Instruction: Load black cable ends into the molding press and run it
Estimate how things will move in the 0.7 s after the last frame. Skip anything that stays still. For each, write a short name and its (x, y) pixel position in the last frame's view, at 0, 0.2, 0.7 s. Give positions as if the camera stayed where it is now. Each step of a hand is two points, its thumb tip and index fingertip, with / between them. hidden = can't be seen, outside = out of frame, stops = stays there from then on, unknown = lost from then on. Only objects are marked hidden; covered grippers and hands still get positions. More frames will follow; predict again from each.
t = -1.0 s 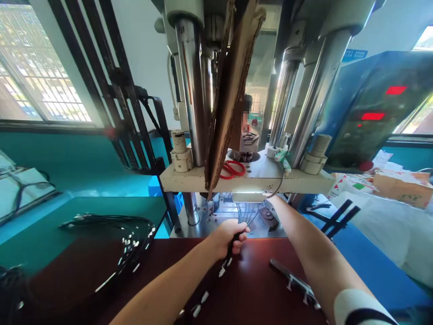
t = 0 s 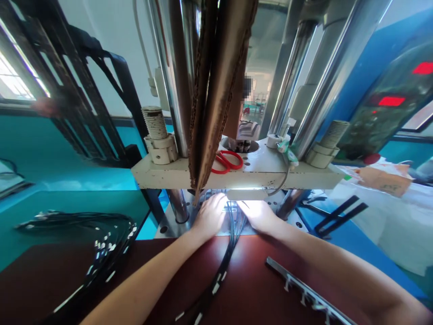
left hand: (224, 213)/(229, 201) (222, 211)/(233, 206) (215, 214)/(228, 204)
right hand: (244, 207)/(237, 203) (243, 209)/(238, 204) (253, 212)/(247, 203)

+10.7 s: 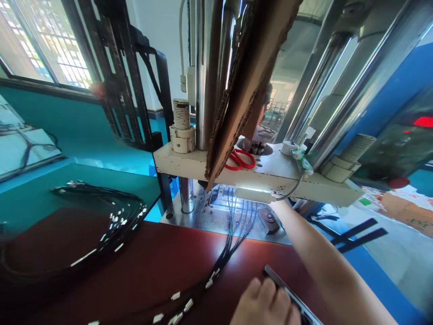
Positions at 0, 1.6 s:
black cable bundle with white tags: (214, 274) (224, 252)
left hand: (289, 306)/(286, 302) (251, 235)/(251, 233)

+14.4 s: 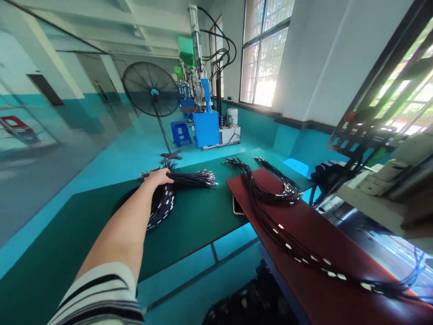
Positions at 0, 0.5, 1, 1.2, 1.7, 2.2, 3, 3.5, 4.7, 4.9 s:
black cable bundle with white tags: hidden (153, 152) outside (352, 263) (314, 263) (323, 268) (327, 273) (327, 273) (323, 271) (320, 271)

